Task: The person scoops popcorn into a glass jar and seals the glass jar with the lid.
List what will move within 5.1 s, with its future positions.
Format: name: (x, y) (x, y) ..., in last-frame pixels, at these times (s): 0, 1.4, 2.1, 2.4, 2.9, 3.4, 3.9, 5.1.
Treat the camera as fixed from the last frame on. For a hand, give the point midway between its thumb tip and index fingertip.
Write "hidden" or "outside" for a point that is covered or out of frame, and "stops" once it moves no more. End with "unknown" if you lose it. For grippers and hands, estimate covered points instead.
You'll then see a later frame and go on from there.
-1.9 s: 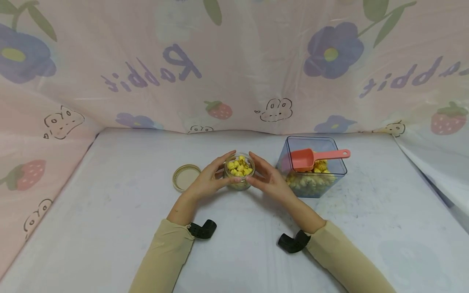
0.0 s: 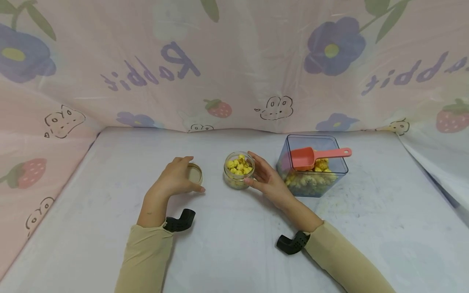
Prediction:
round beige jar lid: (193, 173) (191, 156) (197, 153) (199, 152) (206, 151) (213, 151) (222, 154) (237, 160)
left hand: (199, 173) (192, 155) (199, 152) (200, 152) (207, 151) (215, 151) (224, 156) (238, 161)

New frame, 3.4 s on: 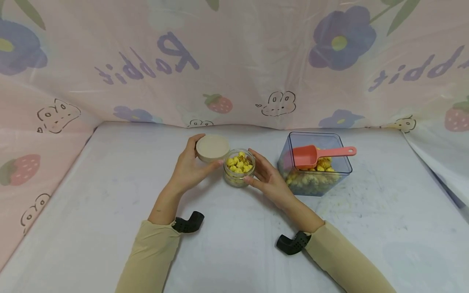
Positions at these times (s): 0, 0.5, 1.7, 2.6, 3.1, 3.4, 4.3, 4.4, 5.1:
round beige jar lid: (213, 148) (222, 152) (236, 158) stops
left hand: (215, 149) (224, 153) (238, 159) (241, 162) (239, 160) (239, 160) (237, 168) stops

